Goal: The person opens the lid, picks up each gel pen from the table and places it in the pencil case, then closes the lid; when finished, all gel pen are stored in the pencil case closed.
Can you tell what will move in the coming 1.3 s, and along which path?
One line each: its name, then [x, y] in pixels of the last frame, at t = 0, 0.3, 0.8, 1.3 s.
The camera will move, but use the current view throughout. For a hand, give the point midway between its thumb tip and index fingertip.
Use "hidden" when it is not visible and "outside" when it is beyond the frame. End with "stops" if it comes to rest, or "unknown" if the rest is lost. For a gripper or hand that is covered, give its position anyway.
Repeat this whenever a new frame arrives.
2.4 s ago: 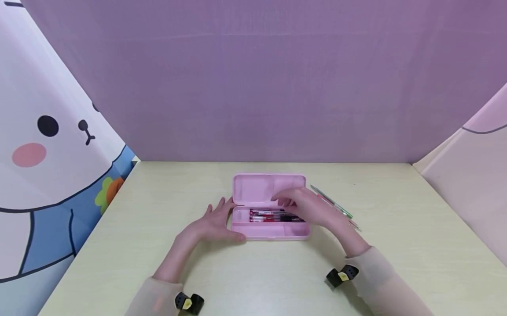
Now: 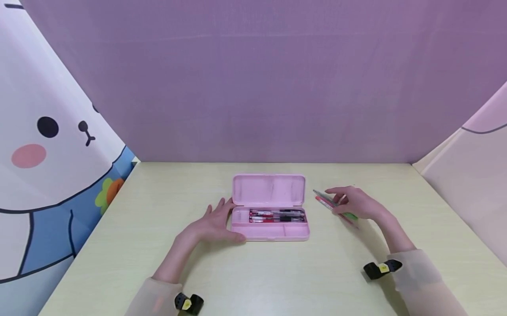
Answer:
green gel pen: [336, 205] [338, 201] [331, 187] [284, 199]
right hand: [328, 202] [333, 199] [326, 186] [281, 200]

